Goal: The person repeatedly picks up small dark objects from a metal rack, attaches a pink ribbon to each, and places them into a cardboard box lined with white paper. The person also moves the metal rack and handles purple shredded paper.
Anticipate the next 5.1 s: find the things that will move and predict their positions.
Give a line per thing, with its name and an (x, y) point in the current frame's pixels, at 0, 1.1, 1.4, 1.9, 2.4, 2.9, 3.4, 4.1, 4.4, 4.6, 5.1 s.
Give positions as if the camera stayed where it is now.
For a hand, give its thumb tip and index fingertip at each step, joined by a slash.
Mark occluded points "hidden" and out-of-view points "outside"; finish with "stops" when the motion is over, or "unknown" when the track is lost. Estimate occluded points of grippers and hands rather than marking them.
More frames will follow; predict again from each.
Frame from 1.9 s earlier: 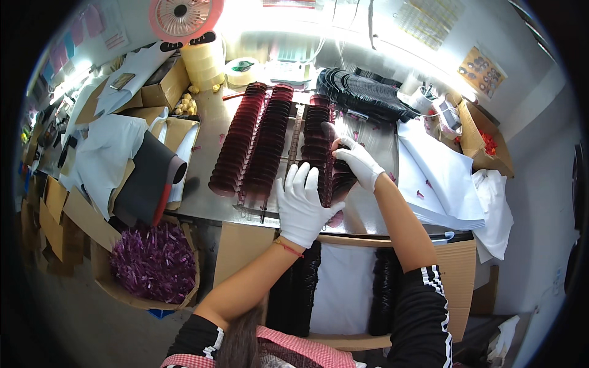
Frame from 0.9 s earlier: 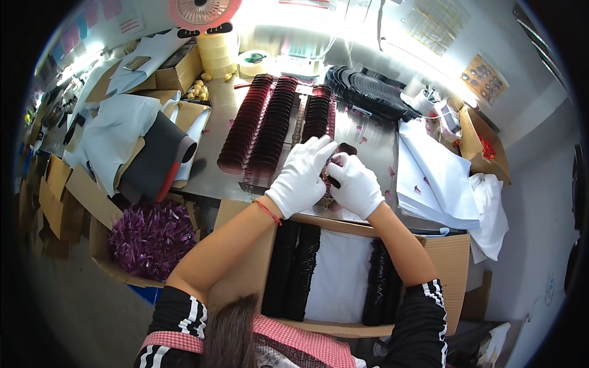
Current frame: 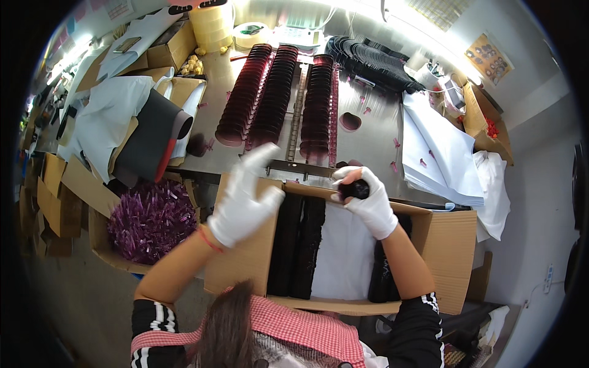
stack of dark tinted lenses: (354, 190) (330, 188) (322, 187) (317, 183) (313, 225) (307, 236) (344, 252) (360, 281) (357, 292) stops
single dark red lens: (350, 121) (350, 121) (346, 122) (346, 155) hidden hidden hidden hidden hidden hidden hidden
single dark red lens: (350, 166) (350, 166) (350, 166) (350, 166) (342, 171) (345, 196) hidden hidden hidden hidden hidden
left hand: (265, 187)/(266, 141) (324, 175)/(330, 162) (314, 177)/(326, 166) (335, 193)/(318, 158) (301, 214)/(314, 196) (293, 231)/(307, 209) (336, 235)/(345, 223) (354, 281)/(360, 270) (339, 295)/(350, 284) (344, 295)/(350, 286) (347, 289)/(350, 284)
right hand: (343, 201)/(344, 184) (343, 169)/(346, 155) (346, 128)/(349, 114) (356, 147)/(350, 148) (344, 173)/(350, 160) (356, 193)/(349, 183) (339, 268)/(352, 245) (364, 288)/(367, 279) (368, 293)/(369, 289) (369, 300)/(371, 289) (365, 299)/(370, 290)

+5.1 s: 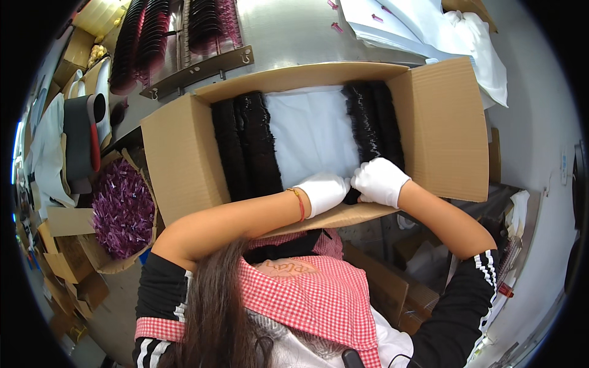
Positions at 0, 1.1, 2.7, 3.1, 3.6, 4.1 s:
stack of dark tinted lenses: (152, 41) (152, 41) (189, 18) (184, 16) (168, 17) (160, 18)
left hand: (338, 192)/(341, 186) (183, 64)/(190, 67) (177, 59)/(188, 62) (177, 63)/(190, 68) (178, 63)/(187, 68) (188, 67)/(185, 58)
right hand: (364, 199)/(367, 187) (187, 0)/outside outside outside outside (160, 2)/(162, 3)

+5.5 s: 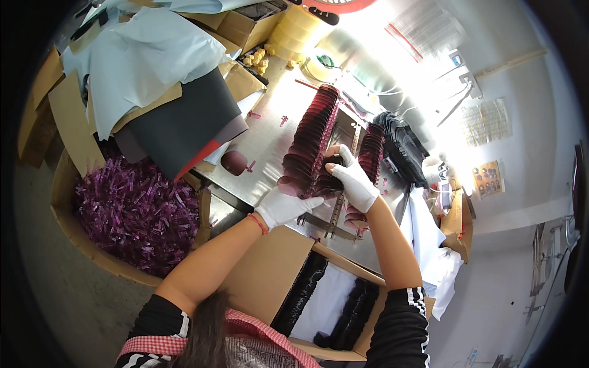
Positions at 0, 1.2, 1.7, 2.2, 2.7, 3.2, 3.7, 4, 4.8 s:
stack of dark tinted lenses: (330, 175) (340, 227) (290, 232) (281, 237) (285, 227) (266, 241) (232, 219) (210, 220) (222, 256)
single dark red lens: hidden (337, 163) (337, 158) hidden hidden hidden (291, 183) (285, 184) (254, 231)
left hand: (319, 202)/(314, 182) (321, 231)/(293, 194) (300, 241)/(297, 211) (284, 238)/(293, 212) (294, 231)/(291, 201) (253, 213)/(276, 216) (227, 213)/(242, 195) (185, 197)/(226, 195) (210, 223)/(244, 227)
right hand: (328, 167)/(326, 159) (329, 227)/(330, 202) (339, 164)/(342, 152) (341, 168)/(340, 147) (329, 196)/(329, 187) (319, 221)/(327, 216) (282, 230)/(285, 208) (285, 178)/(304, 166) (261, 230)/(262, 225)

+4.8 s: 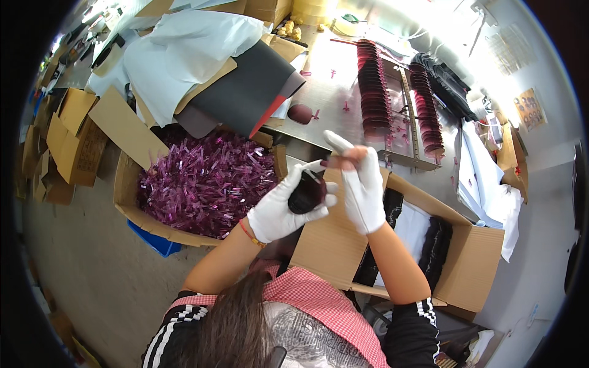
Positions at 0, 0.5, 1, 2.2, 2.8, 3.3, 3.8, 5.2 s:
stack of dark tinted lenses: (307, 192) (373, 240) (379, 248) (410, 279) stops
stack of dark red tinted lenses: (373, 90) (373, 90) (373, 90) (373, 90) (373, 90) (378, 83) (385, 99) (394, 101)
metal lens rack: (405, 112) (405, 112) (405, 112) (405, 112) (401, 109) (402, 113) (406, 120) (425, 130)
left hand: (291, 164)/(322, 164) (358, 224)/(386, 207) (377, 226)/(383, 220) (408, 261)/(401, 261) (368, 132)/(343, 95) (379, 84)/(356, 71) (389, 80)/(360, 60) (395, 66)/(382, 45)
right hand: (340, 161)/(340, 156) (383, 256)/(392, 222) (360, 265)/(388, 240) (411, 278)/(414, 265) (372, 158)/(386, 156) (372, 162)/(390, 162) (377, 169)/(395, 168) (391, 134)/(397, 119)

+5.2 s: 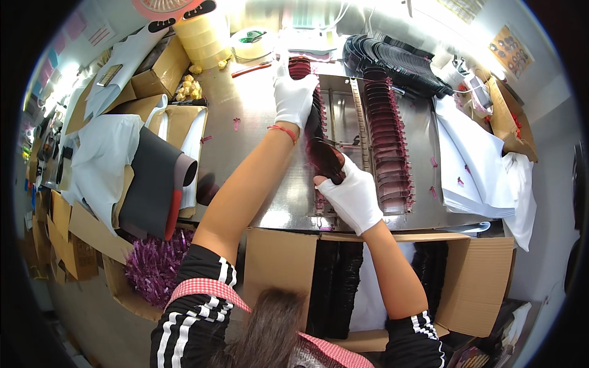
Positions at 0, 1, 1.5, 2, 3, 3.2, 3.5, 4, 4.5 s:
stack of dark red tinted lenses: (316, 129) (332, 119) (333, 121) (336, 113) (361, 161) (376, 171) (373, 191) (341, 296) (281, 336)
left hand: (310, 76)/(285, 56) (356, 70)/(342, 64) (356, 73)/(348, 69) (337, 63)/(346, 68) (373, 147)/(364, 143) (375, 159)/(366, 156) (382, 186)/(369, 182) (335, 288)/(366, 255) (277, 332)/(302, 299)
right hand: (316, 180)/(325, 152) (327, 170)/(335, 141) (329, 171)/(339, 142) (339, 172)/(348, 144) (360, 178)/(373, 151) (361, 182)/(373, 162) (354, 194)/(370, 180) (328, 315)/(352, 248) (301, 320)/(319, 282)

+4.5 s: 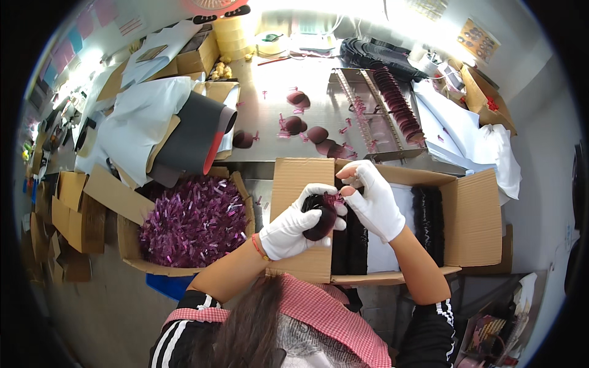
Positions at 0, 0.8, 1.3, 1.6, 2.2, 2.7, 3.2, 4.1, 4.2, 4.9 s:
stack of dark red tinted lenses: (318, 216) (221, 214) (204, 230) (212, 222) (209, 229) (205, 222) (197, 234) (367, 249) (373, 251) (375, 267)
left hand: (314, 212)/(331, 189) (236, 217)/(219, 189) (219, 237)/(184, 196) (230, 227)/(196, 193) (223, 231)/(187, 192) (219, 224)/(198, 197) (185, 226)/(197, 216) (369, 265)/(369, 248) (378, 267)/(375, 252) (363, 275)/(365, 265)
right hand: (335, 195)/(342, 177) (218, 209)/(234, 204) (203, 203)/(204, 185) (206, 222)/(213, 210) (202, 218)/(201, 199) (212, 216)/(218, 206) (216, 209)/(204, 195) (365, 259)/(362, 238) (374, 260)/(370, 243) (383, 273)/(376, 260)

